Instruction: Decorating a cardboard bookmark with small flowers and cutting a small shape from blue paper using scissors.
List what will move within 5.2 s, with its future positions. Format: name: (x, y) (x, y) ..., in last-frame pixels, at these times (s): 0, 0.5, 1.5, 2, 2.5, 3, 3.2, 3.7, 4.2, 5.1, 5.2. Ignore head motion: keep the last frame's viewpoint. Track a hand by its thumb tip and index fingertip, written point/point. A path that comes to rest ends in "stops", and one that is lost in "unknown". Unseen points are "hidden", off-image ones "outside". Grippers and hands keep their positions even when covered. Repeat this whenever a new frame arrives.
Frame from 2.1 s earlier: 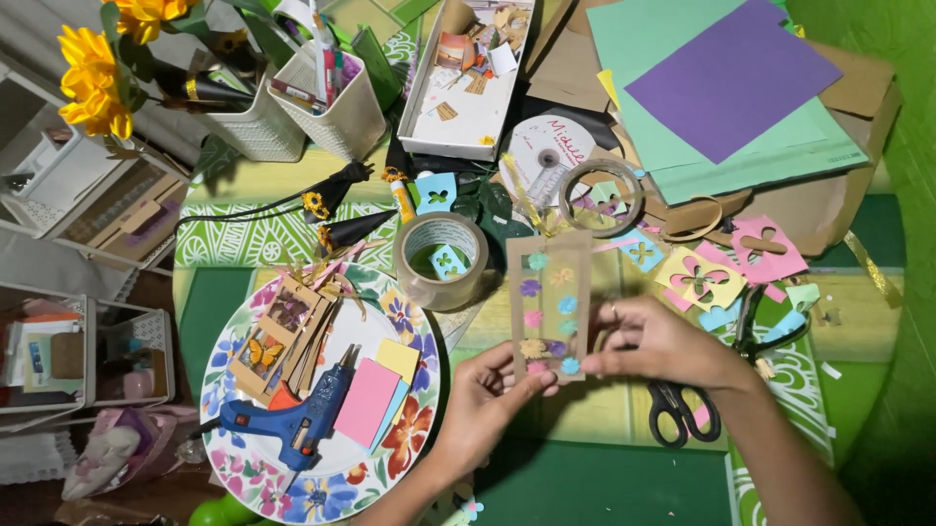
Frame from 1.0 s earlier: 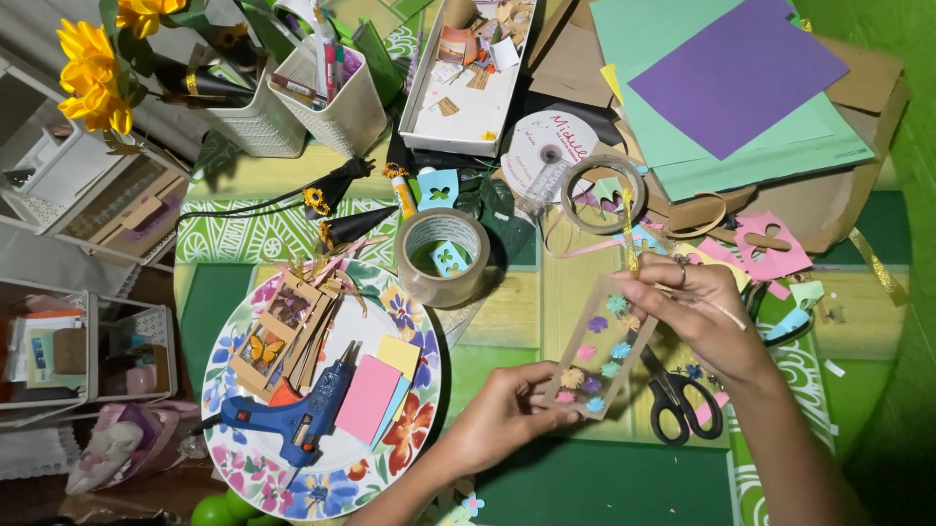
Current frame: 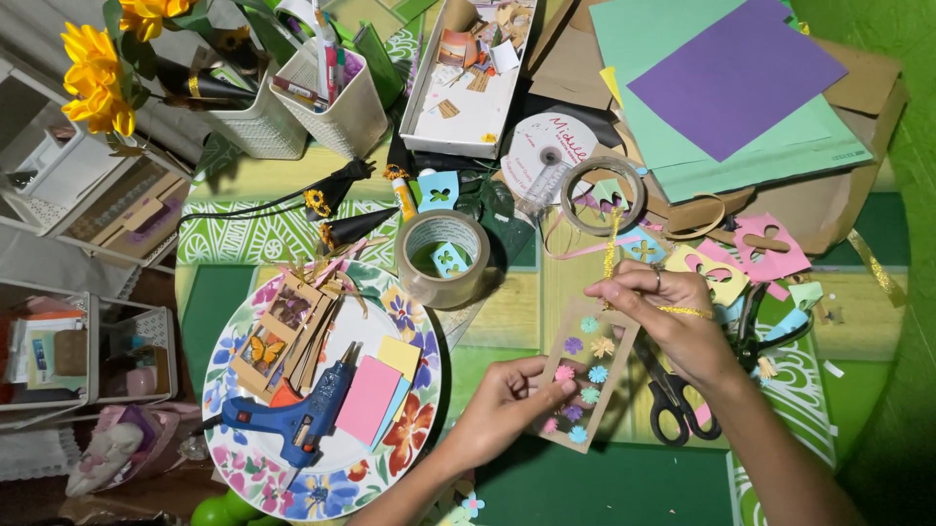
cardboard bookmark with small paper flowers: (584, 374) (568, 387) (566, 387) (565, 385) (564, 387) (559, 387) (560, 387) (563, 391) stops
left hand: (573, 387)/(590, 385) (557, 369)/(578, 364) (551, 361)/(577, 349) (549, 360)/(574, 348) (543, 356)/(571, 348) (549, 364)/(568, 349) (552, 364)/(569, 353) (556, 367)/(572, 365) (553, 362)/(577, 367) (549, 358)/(573, 369) (545, 355)/(567, 369)
right hand: (608, 290)/(589, 290) (607, 302)/(568, 308) (588, 323)/(560, 309) (587, 331)/(563, 316) (582, 340)/(562, 319) (580, 345)/(561, 321) (582, 340)/(562, 318) (582, 327)/(565, 323) (584, 325)/(560, 322) (590, 340)/(566, 316) (586, 350)/(558, 319)

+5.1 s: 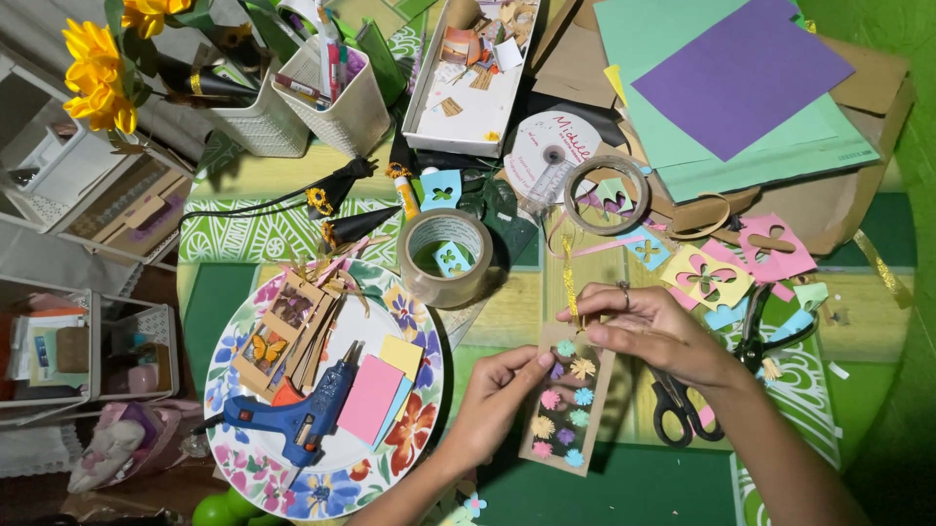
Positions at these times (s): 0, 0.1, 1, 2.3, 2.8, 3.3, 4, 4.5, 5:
cardboard bookmark with small paper flowers: (566, 397) (565, 399) (571, 391) (574, 391) (573, 391) (573, 389) (572, 386) (587, 359) (636, 309)
left hand: (551, 359)/(575, 370) (547, 355)/(569, 370) (547, 357)/(577, 359) (531, 347)/(575, 355) (524, 348)/(573, 349) (530, 352)/(576, 354) (546, 364)/(577, 350) (549, 361)/(559, 326) (546, 355)/(554, 315)
right hand: (593, 341)/(569, 316) (589, 351)/(560, 320) (591, 313)/(572, 311) (605, 291)/(575, 304) (607, 290)/(574, 302) (607, 290)/(577, 299) (606, 290)/(577, 301) (598, 308)/(587, 303) (660, 245)/(644, 243)

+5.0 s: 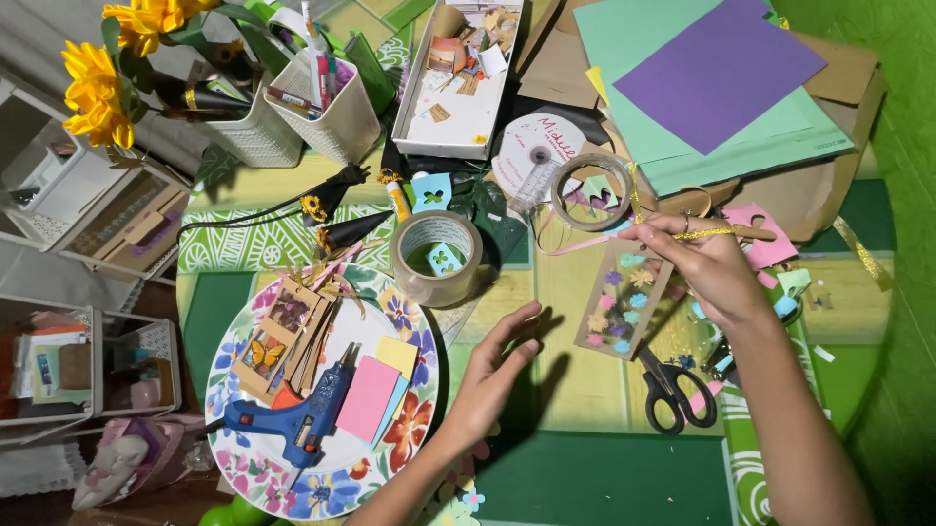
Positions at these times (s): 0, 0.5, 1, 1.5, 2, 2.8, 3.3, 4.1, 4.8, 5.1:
cardboard bookmark with small paper flowers: (622, 297) (621, 299) (619, 309) (620, 316) (615, 326) (609, 324) (611, 321) (544, 282) (552, 282) (542, 280)
left hand: (534, 343)/(542, 305) (535, 345)/(551, 316) (534, 345)/(552, 318) (537, 347)/(554, 319) (542, 351)/(558, 326) (572, 378)/(572, 398) (577, 377)/(586, 379) (527, 331)/(532, 306) (537, 339)/(529, 313) (528, 334)/(517, 317)
right hand: (641, 233)/(626, 232) (641, 233)/(626, 235) (637, 236)/(620, 237) (634, 235)/(620, 237) (628, 243)/(616, 239) (628, 241)/(613, 235) (632, 238)/(618, 236) (581, 287)/(568, 271) (584, 281)/(577, 271) (578, 293)/(567, 262)

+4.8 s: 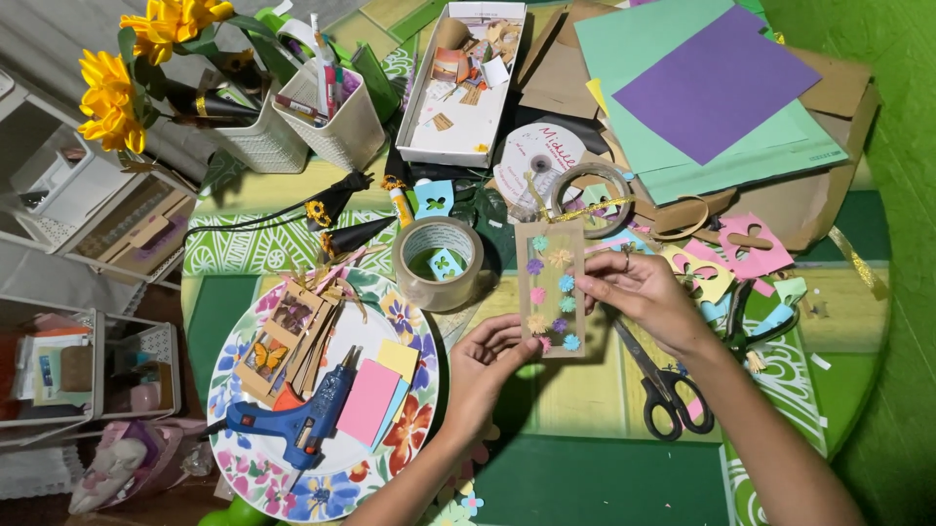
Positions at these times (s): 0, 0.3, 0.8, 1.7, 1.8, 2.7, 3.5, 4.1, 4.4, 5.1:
cardboard bookmark with small paper flowers: (551, 289) (541, 287) (536, 282) (538, 338) (534, 335) (542, 342) (546, 336) (552, 327) (554, 327) (542, 344)
left hand: (536, 345)/(528, 319) (527, 340)/(517, 323) (527, 339)/(534, 327) (529, 341)/(535, 326) (520, 335)/(533, 334) (528, 340)/(540, 338) (510, 328)/(505, 366) (523, 337)/(504, 382) (525, 338)/(524, 379) (521, 339)/(532, 326)
right hand: (583, 289)/(575, 279) (577, 300)/(566, 269) (561, 328)/(557, 327) (558, 321)/(552, 325) (553, 327)/(545, 327) (542, 330)/(537, 323) (570, 303)/(567, 301) (581, 297)/(578, 294) (585, 297)/(583, 293) (566, 318)/(564, 317)

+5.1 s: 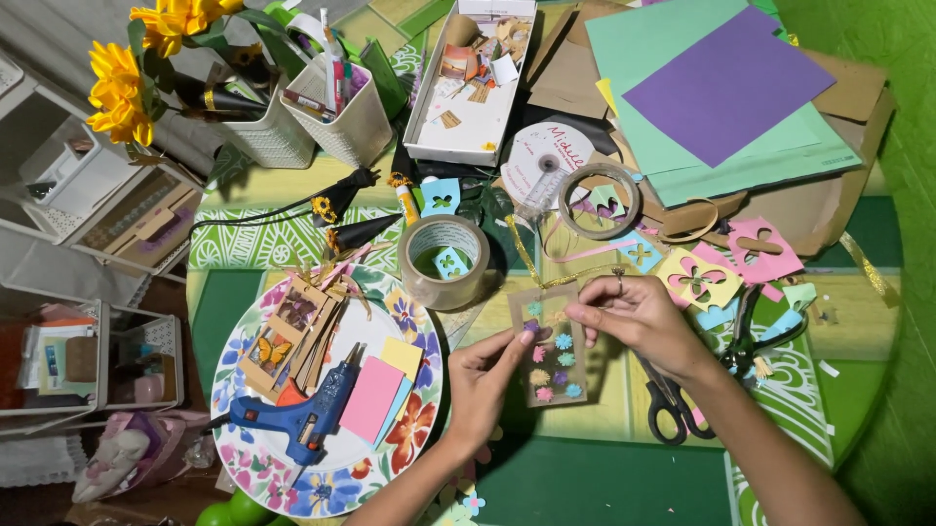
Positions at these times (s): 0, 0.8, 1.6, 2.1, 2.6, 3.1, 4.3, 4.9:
cardboard bookmark with small paper flowers: (548, 345) (543, 354) (527, 310) (520, 304) (529, 290) (501, 332) (526, 275) (542, 349)
left hand: (528, 340)/(539, 326) (516, 328)/(527, 328) (531, 337)/(535, 321) (522, 332)/(527, 320) (524, 332)/(531, 324) (550, 373)/(537, 312) (527, 340)/(527, 319) (522, 394)/(511, 328)
right hand: (573, 319)/(572, 318) (566, 322)/(552, 312) (562, 325)/(549, 316) (556, 326)/(544, 319) (565, 314)/(555, 309) (568, 333)/(550, 322) (573, 319)/(571, 304) (558, 381)/(543, 369)

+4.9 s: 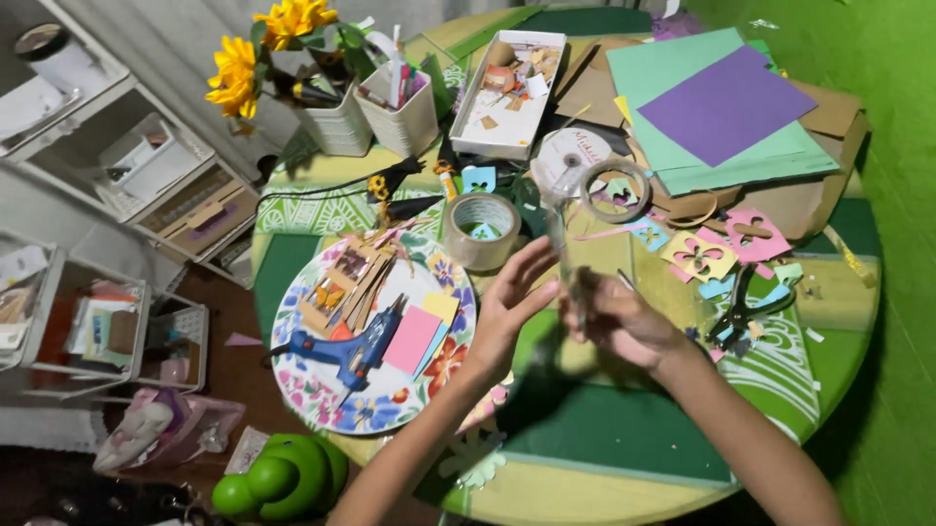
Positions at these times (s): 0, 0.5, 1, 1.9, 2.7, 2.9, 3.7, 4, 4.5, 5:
cardboard bookmark with small paper flowers: (567, 278) (498, 420) (487, 384) (462, 370) stops
black-handled scissors: (629, 285) (629, 285) (629, 285) (629, 285) (629, 285) (629, 285) (678, 332) (706, 313) (760, 282) (728, 327)
left hand: (558, 285)/(548, 238) (494, 429)/(466, 353) (502, 446)/(504, 401) (479, 428)/(480, 404) (470, 423)/(471, 396) (466, 421)/(467, 401) (456, 421)/(458, 403) stops
right hand: (583, 298)/(570, 290) (597, 425)/(581, 399) (722, 475)/(721, 456) (780, 427)/(772, 414) (797, 437)/(789, 422) (794, 435)/(787, 423) (678, 381)/(694, 366) (695, 360)/(724, 350) (746, 348)/(729, 321) (724, 384)/(740, 354)

